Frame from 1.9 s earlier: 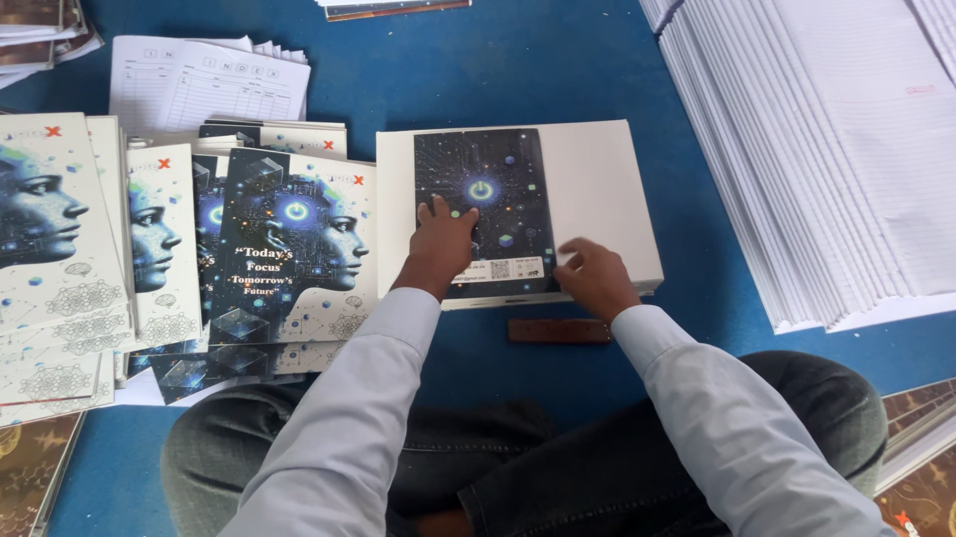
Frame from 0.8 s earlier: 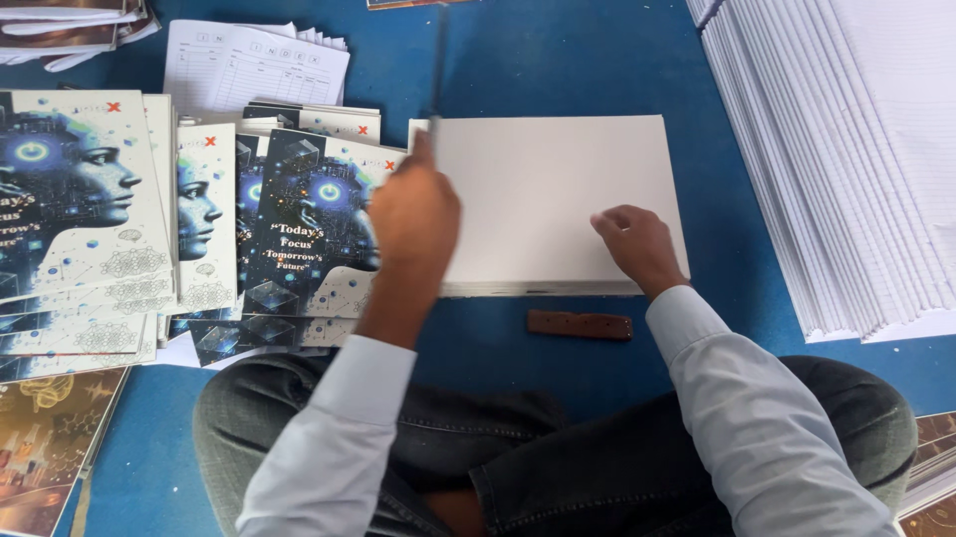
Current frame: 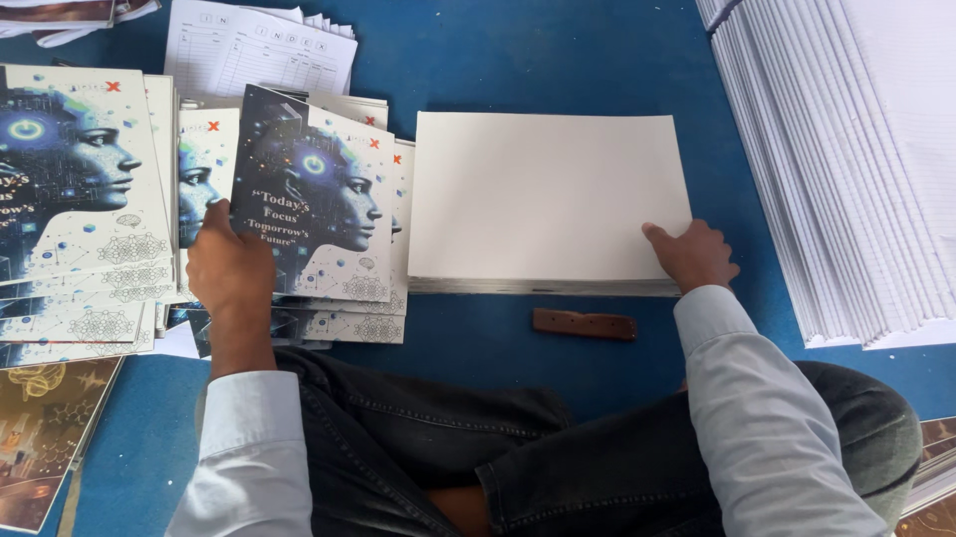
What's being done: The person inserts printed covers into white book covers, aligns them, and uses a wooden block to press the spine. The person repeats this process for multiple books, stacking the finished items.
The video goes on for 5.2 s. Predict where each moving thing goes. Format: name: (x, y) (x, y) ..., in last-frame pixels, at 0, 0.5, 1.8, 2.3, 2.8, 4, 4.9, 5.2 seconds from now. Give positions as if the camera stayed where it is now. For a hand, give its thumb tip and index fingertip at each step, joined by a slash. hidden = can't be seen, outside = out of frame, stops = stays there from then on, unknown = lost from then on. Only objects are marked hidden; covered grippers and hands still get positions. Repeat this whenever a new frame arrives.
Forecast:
blue and white robot-face cover: (314, 194) (332, 213) stops
blue and white robot-face cover: (547, 197) (551, 189) (566, 176) (570, 182) (541, 181) (506, 177) stops
left hand: (238, 237)/(222, 204) (250, 235)/(229, 201) (425, 210)/(401, 196) (442, 215)/(430, 194) (456, 216)/(446, 194) (451, 213)/(455, 206) stops
right hand: (647, 230)/(687, 235) (689, 206)/(694, 204) (719, 203)/(725, 193) (724, 190)/(727, 180) (598, 173)/(596, 166) (521, 219)/(550, 153) (511, 225)/(540, 166) (509, 222)/(544, 172)

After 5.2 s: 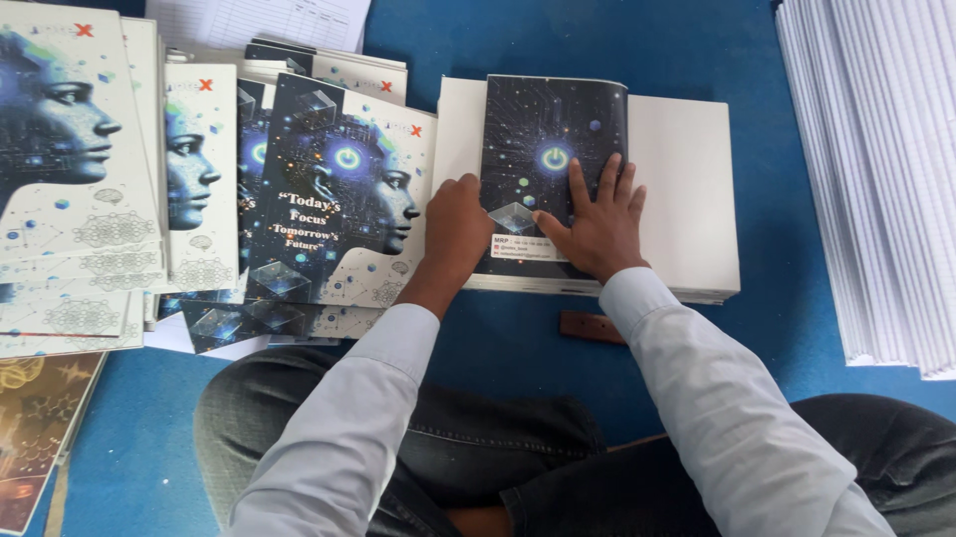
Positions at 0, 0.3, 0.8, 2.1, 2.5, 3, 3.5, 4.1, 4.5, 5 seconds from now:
brown wooden block: (600, 327) (600, 327) (600, 327) (617, 234) (632, 154) (632, 105) (612, 199) (604, 301) (611, 331) (611, 331)
left hand: (473, 206)/(474, 192) (504, 222)/(491, 205) (535, 261)/(519, 214) (528, 257)/(529, 187) (530, 254)/(533, 184) (532, 252)/(535, 184) (528, 249)/(531, 186) (531, 245)/(531, 183) (533, 252)/(534, 182) (617, 253)/(576, 203)
right hand: (536, 215)/(575, 161) (545, 211)/(580, 163) (619, 287)/(629, 289) (629, 251)/(618, 214) (642, 170)/(642, 131) (637, 118)/(647, 84) (626, 212)/(614, 181) (628, 310)/(610, 293) (625, 266)/(634, 249) (644, 207)/(619, 226)

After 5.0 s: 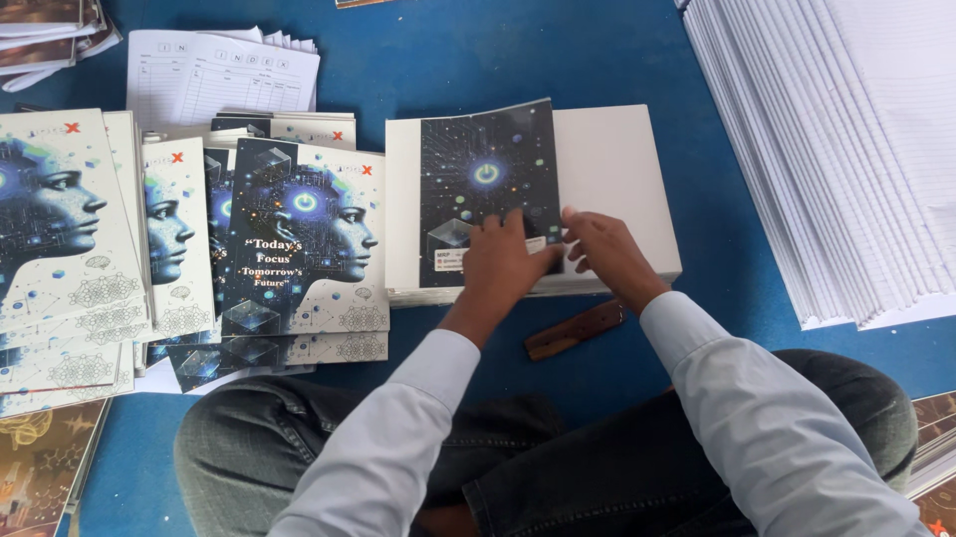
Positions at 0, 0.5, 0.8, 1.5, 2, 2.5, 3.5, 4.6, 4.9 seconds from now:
blue and white robot-face cover: (488, 192) (436, 139) (361, 160) (281, 223) (298, 228) stops
blue and white robot-face cover: (605, 179) (605, 179) (605, 179) (509, 207) (510, 206) (502, 202) (522, 199) (500, 182) (489, 187)
left hand: (556, 256)/(516, 215) (448, 205)/(428, 154) (323, 212)/(301, 158) (218, 279)/(191, 252) (350, 256)/(343, 233) (386, 239)/(356, 226) (407, 231)/(408, 232) (445, 228)/(440, 211) (444, 228)/(442, 211)
right hand: (569, 210)/(556, 231) (585, 222)/(597, 221) (624, 235)/(677, 227) (630, 232)/(660, 239) (619, 233)/(661, 236) (597, 224)/(642, 223) (673, 196)/(689, 174) (546, 206)/(576, 145) (532, 196)/(544, 153)

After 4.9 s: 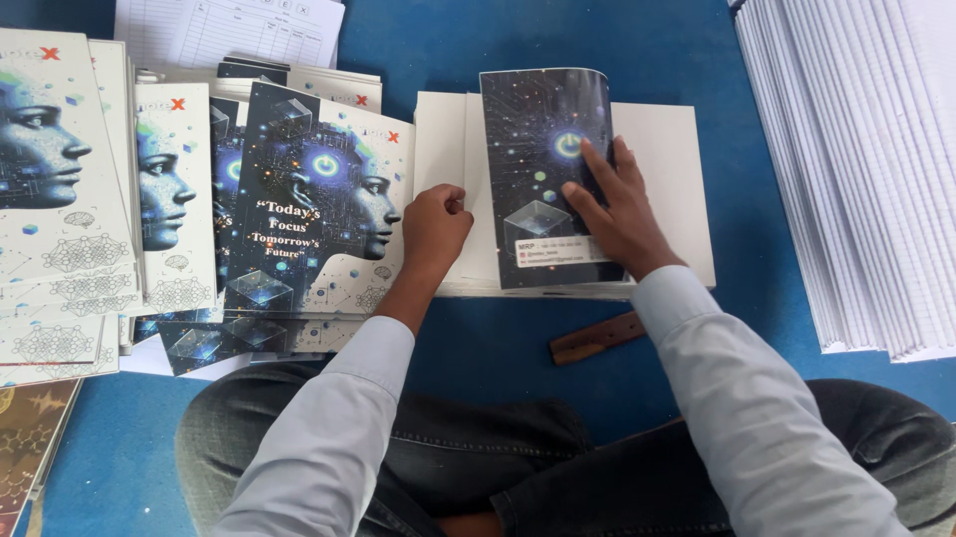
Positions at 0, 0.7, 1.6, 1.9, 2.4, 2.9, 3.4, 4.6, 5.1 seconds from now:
brown wooden block: (599, 337) (599, 337) (599, 337) (599, 337) (599, 337) (592, 347) (586, 335) (617, 132) (612, 109)
left hand: (464, 213)/(462, 194) (464, 213)/(466, 198) (460, 203)/(466, 198) (460, 205)/(465, 195) (514, 233)/(502, 210) (506, 216)/(527, 188) (518, 227)/(533, 187) (529, 271)/(530, 184) (527, 272)/(529, 186)
right hand: (569, 188)/(583, 143) (551, 194)/(560, 153) (544, 199)/(553, 160) (539, 198)/(556, 161) (542, 195)/(563, 163) (589, 323)/(603, 312) (605, 337)/(601, 328) (622, 151)/(625, 117) (620, 125)/(622, 93)

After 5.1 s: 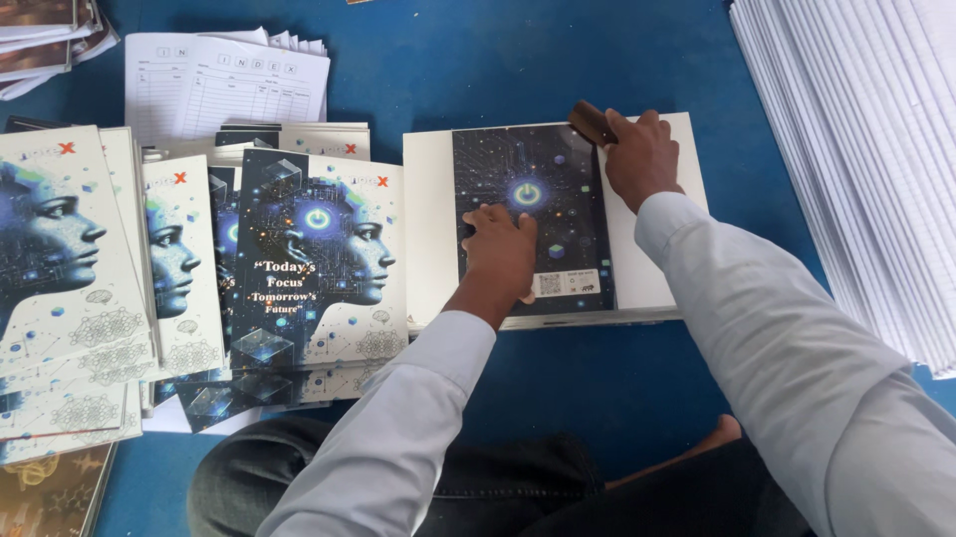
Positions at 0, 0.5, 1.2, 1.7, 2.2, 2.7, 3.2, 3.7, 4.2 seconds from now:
blue and white robot-face cover: (533, 221) (529, 213) (528, 217) (532, 213) (529, 207) (495, 184) (398, 189) (316, 247) (318, 256)
brown cover with white inside: (635, 261) (635, 261) (635, 261) (635, 261) (635, 261) (635, 261) (635, 261) (578, 251) (576, 247)
brown wooden block: (600, 128) (598, 240) (601, 296) (621, 345) stops
left hand: (526, 301)/(522, 213) (528, 296)/(520, 212) (523, 298)/(522, 213) (526, 299)/(525, 213) (532, 275)/(521, 240) (560, 206)/(525, 185) (341, 200)/(344, 194) (233, 274)/(226, 258) (239, 281)/(210, 256)
right hand: (612, 142)/(611, 110) (621, 254)/(604, 227) (630, 301)/(608, 291) (606, 283)/(616, 264) (601, 247)/(600, 231) (604, 219)/(563, 215) (651, 238)/(703, 223) (663, 235)/(703, 240) (651, 250)/(700, 238)

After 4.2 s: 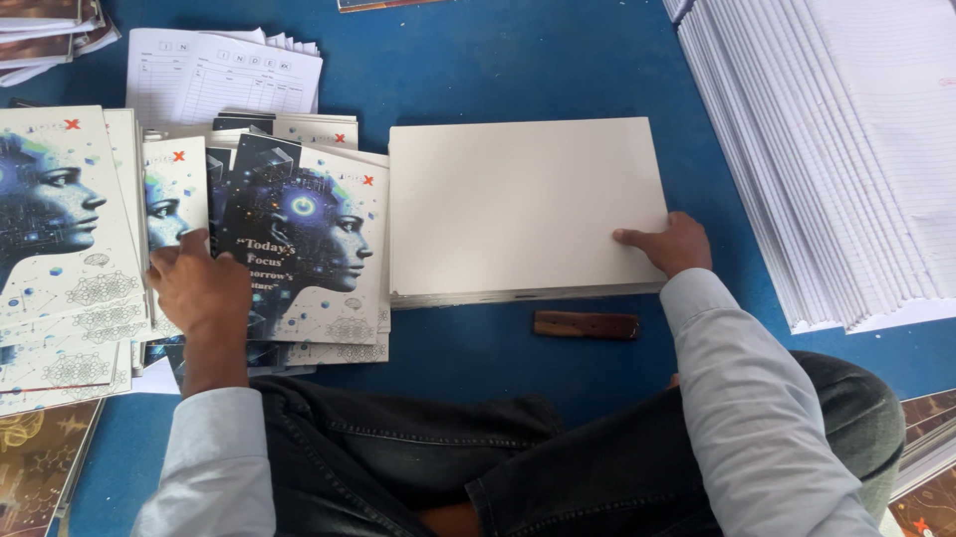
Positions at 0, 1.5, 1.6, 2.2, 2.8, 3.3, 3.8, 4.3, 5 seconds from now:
brown cover with white inside: (526, 206) (527, 192) (527, 193) (533, 198) (552, 180) (527, 177) (509, 168) (498, 175) (478, 180)
left hand: (225, 258)/(198, 233) (391, 240)/(374, 229) (387, 230)/(366, 224) (391, 226)/(387, 216) (435, 220)/(426, 220) (439, 221)/(430, 223) (435, 222)/(427, 208) (429, 217)/(431, 209) (438, 218)/(434, 208)
right hand: (613, 236)/(657, 227) (665, 186)/(679, 167) (669, 185)/(677, 168) (709, 172)/(692, 187) (684, 165)/(703, 150) (612, 142)/(591, 132) (520, 204)/(535, 139) (493, 205)/(523, 139) (468, 212)/(498, 150)

